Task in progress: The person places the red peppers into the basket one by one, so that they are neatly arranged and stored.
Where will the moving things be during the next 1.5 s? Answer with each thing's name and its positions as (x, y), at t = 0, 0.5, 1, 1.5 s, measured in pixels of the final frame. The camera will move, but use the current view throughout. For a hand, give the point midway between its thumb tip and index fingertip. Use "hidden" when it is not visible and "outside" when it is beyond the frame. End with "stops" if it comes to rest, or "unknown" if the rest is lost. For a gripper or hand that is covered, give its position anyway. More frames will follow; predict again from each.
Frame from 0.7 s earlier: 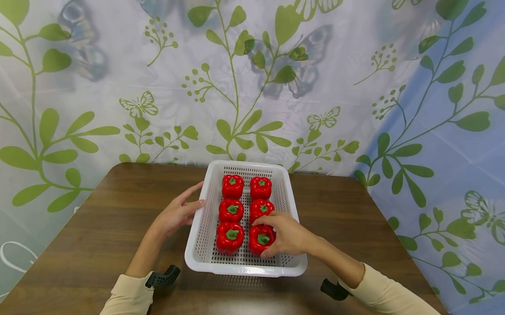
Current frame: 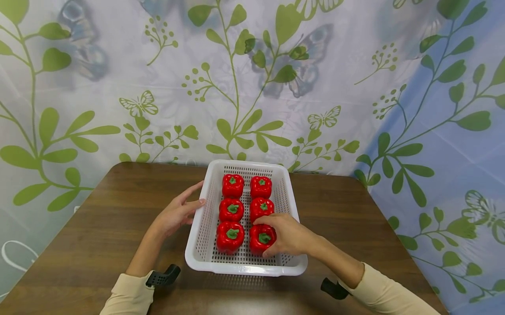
right hand: (260, 241) (263, 239) (277, 204) (295, 190)

